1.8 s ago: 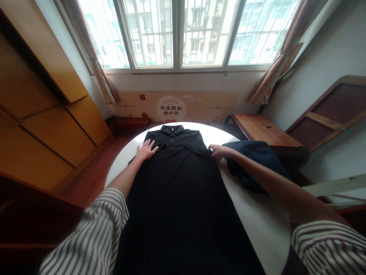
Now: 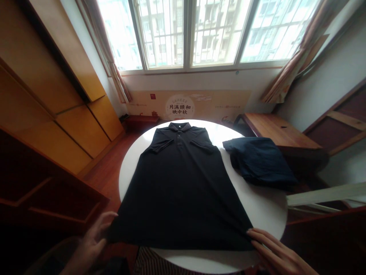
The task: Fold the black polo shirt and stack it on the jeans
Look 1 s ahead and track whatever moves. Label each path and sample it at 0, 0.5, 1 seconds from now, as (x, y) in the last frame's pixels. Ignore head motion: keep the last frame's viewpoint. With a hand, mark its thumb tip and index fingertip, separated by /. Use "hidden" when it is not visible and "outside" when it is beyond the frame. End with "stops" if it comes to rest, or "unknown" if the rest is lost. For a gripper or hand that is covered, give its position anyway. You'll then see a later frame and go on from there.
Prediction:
left hand: (116, 231)/(118, 217) (108, 240)/(113, 234) (100, 236)/(109, 228)

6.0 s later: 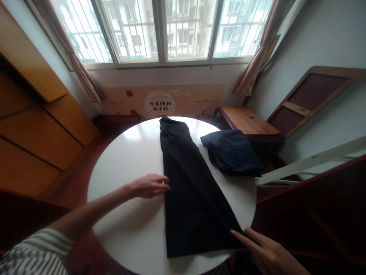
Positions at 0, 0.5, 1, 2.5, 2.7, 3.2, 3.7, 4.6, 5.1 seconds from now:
black polo shirt: (190, 191) (189, 190) (188, 191) (180, 156) (178, 151) (178, 151) (178, 151) (175, 178) (176, 177)
left hand: (163, 190)/(169, 188) (161, 243)/(167, 241) (160, 252)/(169, 252) (152, 128)/(154, 130) (159, 125)/(160, 128) (163, 127)/(164, 124) (176, 138)/(178, 135) (150, 208)/(161, 205) (192, 183)/(185, 184)
right hand: (252, 248)/(232, 231) (256, 248)/(233, 235) (250, 246)/(233, 241) (201, 128)/(201, 129) (188, 123)/(192, 126) (178, 130)/(179, 125) (174, 186)/(173, 168) (205, 211)/(192, 204) (188, 148)/(188, 146)

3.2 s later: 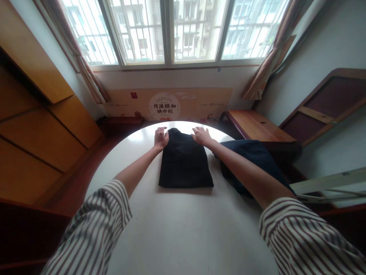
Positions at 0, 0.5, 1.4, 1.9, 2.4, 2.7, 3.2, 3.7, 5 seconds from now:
black polo shirt: (185, 160) (186, 162) (184, 198) (184, 195) (184, 195) (186, 194) (185, 201) stops
left hand: (169, 133)/(170, 130) (183, 146)/(186, 143) (154, 237)/(167, 233) (206, 208)/(196, 206) (225, 218)/(216, 219) (231, 226)/(218, 222) outside (173, 176)/(177, 168) (147, 245)/(158, 241)
right hand: (187, 138)/(187, 132) (182, 207)/(180, 183) (223, 248)/(205, 235) (197, 160)/(198, 157) (200, 156)/(198, 152) (201, 157)/(199, 152) (175, 171)/(173, 159) (184, 243)/(175, 209) (237, 254)/(223, 250)

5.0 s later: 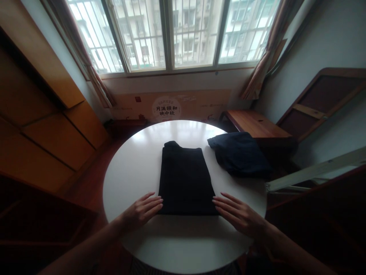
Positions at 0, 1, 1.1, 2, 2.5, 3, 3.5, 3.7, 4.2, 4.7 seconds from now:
black polo shirt: (185, 180) (188, 182) (182, 192) (179, 178) (179, 179) (179, 178) (180, 182) (179, 182) (180, 181) (179, 178)
left hand: (156, 209)/(164, 207) (141, 108)/(146, 105) (149, 113)/(152, 112) (175, 210)/(180, 211) (199, 197)/(197, 196) (197, 195)/(190, 196) (161, 188)/(153, 196) (160, 191)/(157, 203) (184, 194)/(177, 196) (206, 203)/(200, 204)
right hand: (225, 214)/(214, 211) (248, 112)/(242, 115) (226, 114)/(220, 119) (196, 178)/(194, 167) (189, 148)/(191, 147) (184, 149)/(183, 144) (166, 151)/(165, 150) (158, 153)/(155, 150) (170, 153)/(167, 149) (192, 148)/(193, 153)

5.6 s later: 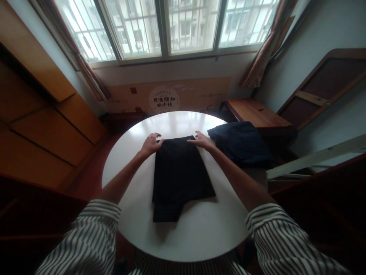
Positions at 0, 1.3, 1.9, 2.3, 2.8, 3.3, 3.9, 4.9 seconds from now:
black polo shirt: (181, 173) (181, 185) (182, 186) (180, 171) (181, 167) (183, 175) stops
left hand: (165, 139)/(161, 139) (165, 188)/(171, 186) (166, 174)/(165, 168) (163, 161)/(165, 155) (162, 181)/(171, 179) (169, 166)/(170, 159) (163, 160)/(164, 162) (159, 164)/(147, 156)
right hand: (187, 140)/(194, 132) (198, 188)/(190, 183) (194, 170)/(191, 158) (194, 160)/(192, 155) (208, 178)/(195, 177) (191, 162)/(190, 153) (196, 155)/(196, 158) (203, 168)/(200, 155)

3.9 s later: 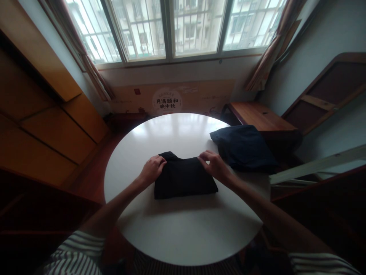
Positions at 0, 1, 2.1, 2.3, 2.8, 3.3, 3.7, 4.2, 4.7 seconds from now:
black polo shirt: (185, 177) (184, 177) (183, 176) (189, 168) (224, 137) (245, 146) (247, 144) (248, 145) (243, 148)
left hand: (165, 161)/(166, 163) (161, 165)/(149, 157) (198, 163)/(200, 157) (200, 150)/(198, 144) (222, 104)/(214, 99) (230, 124)/(224, 122) (229, 136)/(220, 132) (238, 149)/(232, 140) (252, 171)/(249, 152)
right hand: (198, 158)/(198, 160) (204, 171)/(202, 158) (204, 172)/(206, 166) (219, 158)/(210, 152) (235, 149)/(232, 138) unknown

